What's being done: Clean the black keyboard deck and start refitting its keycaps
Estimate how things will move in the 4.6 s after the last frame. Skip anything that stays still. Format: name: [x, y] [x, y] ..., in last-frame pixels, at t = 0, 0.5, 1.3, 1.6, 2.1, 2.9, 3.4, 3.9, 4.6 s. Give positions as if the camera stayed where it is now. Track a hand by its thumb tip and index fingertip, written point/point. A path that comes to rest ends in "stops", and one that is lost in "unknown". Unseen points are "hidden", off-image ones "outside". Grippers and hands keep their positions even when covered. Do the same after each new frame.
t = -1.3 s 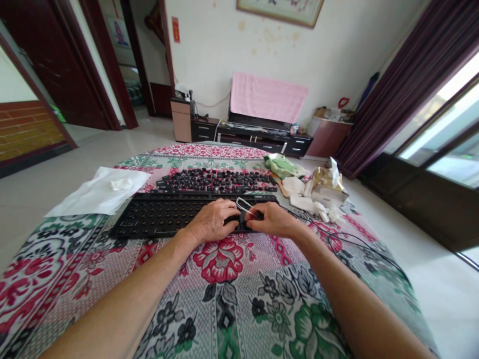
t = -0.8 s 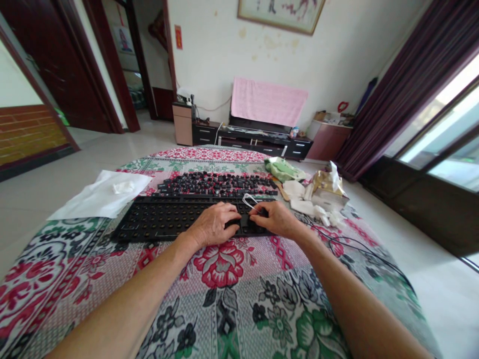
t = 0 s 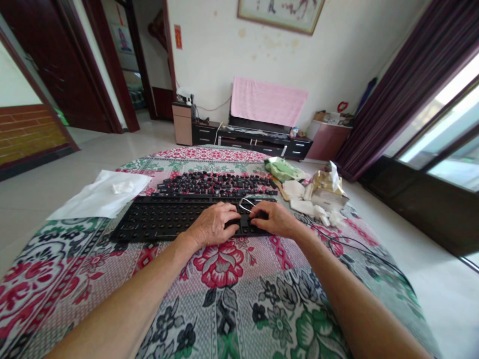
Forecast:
wire keycap puller: [250, 207] [255, 195] [252, 194] [255, 189] [257, 188] [269, 179] [268, 199] [267, 213] [266, 218]
right hand: [255, 221]/[251, 218] [256, 194]/[256, 193] [251, 192]/[252, 191] [251, 188]/[253, 191] [249, 194]/[254, 193] [264, 180]/[262, 188] [266, 194]/[264, 200] [267, 204]/[266, 210] [270, 221]/[265, 220]

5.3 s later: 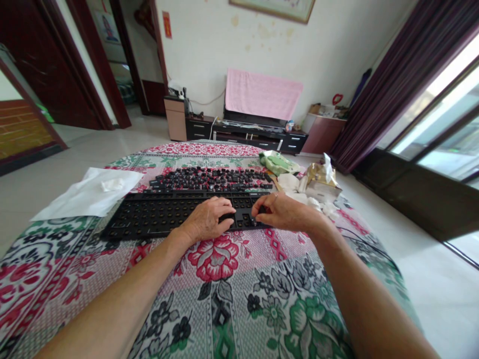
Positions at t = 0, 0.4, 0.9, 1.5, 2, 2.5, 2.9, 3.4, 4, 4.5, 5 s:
wire keycap puller: [260, 210] [259, 210] [260, 211] [261, 212] [261, 215] [262, 210] [257, 210] [257, 209] [255, 203] [254, 203] [247, 204]
right hand: [262, 219]/[254, 220] [260, 218]/[255, 220] [261, 220]/[256, 222] [262, 221]/[258, 223] [263, 218]/[256, 218] [260, 212]/[260, 216] [253, 211]/[253, 214] [254, 212]/[253, 215] [253, 196]/[253, 207] [254, 192]/[253, 203] [242, 197]/[243, 203]

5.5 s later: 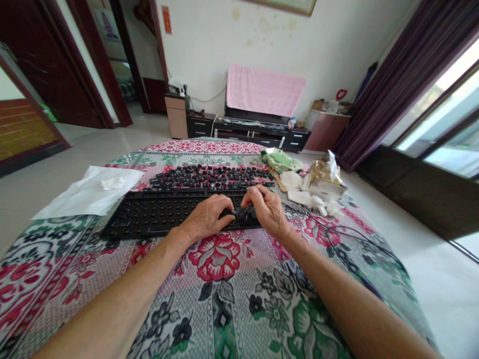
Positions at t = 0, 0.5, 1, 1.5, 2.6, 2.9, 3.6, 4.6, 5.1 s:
wire keycap puller: [249, 202] [244, 197] [244, 196] [244, 195] [241, 196] [243, 196] [260, 176] [255, 178] [255, 178]
right hand: [252, 189]/[247, 203] [238, 212]/[237, 218] [237, 211]/[239, 218] [238, 211]/[237, 218] [238, 214]/[236, 216] [237, 214]/[236, 213] [256, 184]/[256, 186] [253, 184]/[256, 188] [252, 183]/[258, 186]

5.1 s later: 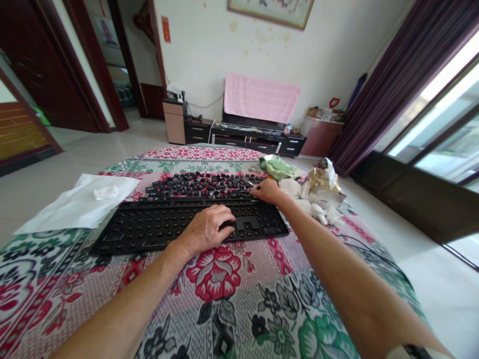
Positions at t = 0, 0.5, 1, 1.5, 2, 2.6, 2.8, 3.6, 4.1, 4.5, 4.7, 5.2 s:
wire keycap puller: [254, 185] [258, 186] [273, 204] [275, 219] [275, 219] [273, 219] [272, 215] [252, 208] [245, 213] [247, 212] [255, 206] [237, 208]
left hand: [233, 228]/[235, 223] [233, 228]/[236, 223] [233, 228]/[235, 223] [232, 228]/[235, 223] [233, 228]/[234, 224] [233, 228]/[234, 225] [232, 228]/[235, 225] [227, 220]/[226, 227] [226, 217]/[226, 225] [224, 217]/[226, 224] [225, 217]/[226, 225] [227, 216]/[230, 222]
right hand: [251, 191]/[257, 193] [253, 188]/[258, 193] [273, 190]/[270, 199] [279, 222]/[273, 218] [275, 229]/[271, 227] [273, 215]/[273, 215] [273, 211]/[273, 211] [238, 222]/[233, 218] [238, 215]/[234, 214] [243, 214]/[237, 213] [252, 206]/[248, 206] [241, 220]/[234, 215]

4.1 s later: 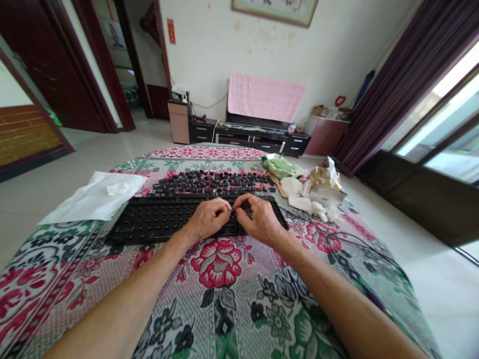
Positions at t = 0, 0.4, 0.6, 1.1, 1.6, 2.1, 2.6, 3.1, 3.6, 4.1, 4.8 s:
wire keycap puller: [245, 208] [247, 208] [255, 202] [239, 204] [239, 206] [239, 207] [274, 182] [271, 183] [272, 183] [271, 183] [279, 185]
right hand: [239, 210]/[235, 209] [244, 209]/[239, 208] [253, 203]/[249, 202] [242, 215]/[235, 211] [240, 218]/[236, 214] [240, 218]/[237, 215] [267, 193]/[264, 189] [266, 193]/[263, 191] [267, 193]/[263, 193] [265, 193]/[264, 193] [283, 177]/[275, 184]

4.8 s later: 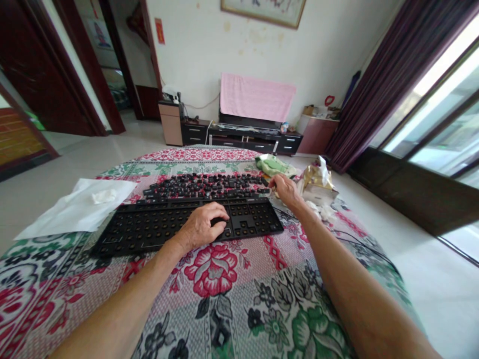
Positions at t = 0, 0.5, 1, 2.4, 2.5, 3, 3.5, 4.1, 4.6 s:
wire keycap puller: [272, 186] [274, 207] [275, 212] [272, 210] [273, 210] [275, 205] [254, 213] [251, 218] [258, 204]
left hand: [222, 223]/[230, 222] [222, 223]/[229, 222] [222, 223]/[229, 223] [226, 232]/[231, 233] [225, 232]/[231, 233] [226, 231]/[230, 233] [231, 228]/[233, 225] [233, 230]/[231, 228] [232, 228]/[233, 221]
right hand: [276, 177]/[269, 186] [276, 199]/[275, 205] [272, 215]/[273, 219] [271, 207]/[274, 224] [273, 205]/[274, 223] [275, 197]/[272, 216] [238, 218]/[233, 220] [241, 219]/[235, 224] [247, 214]/[242, 213]

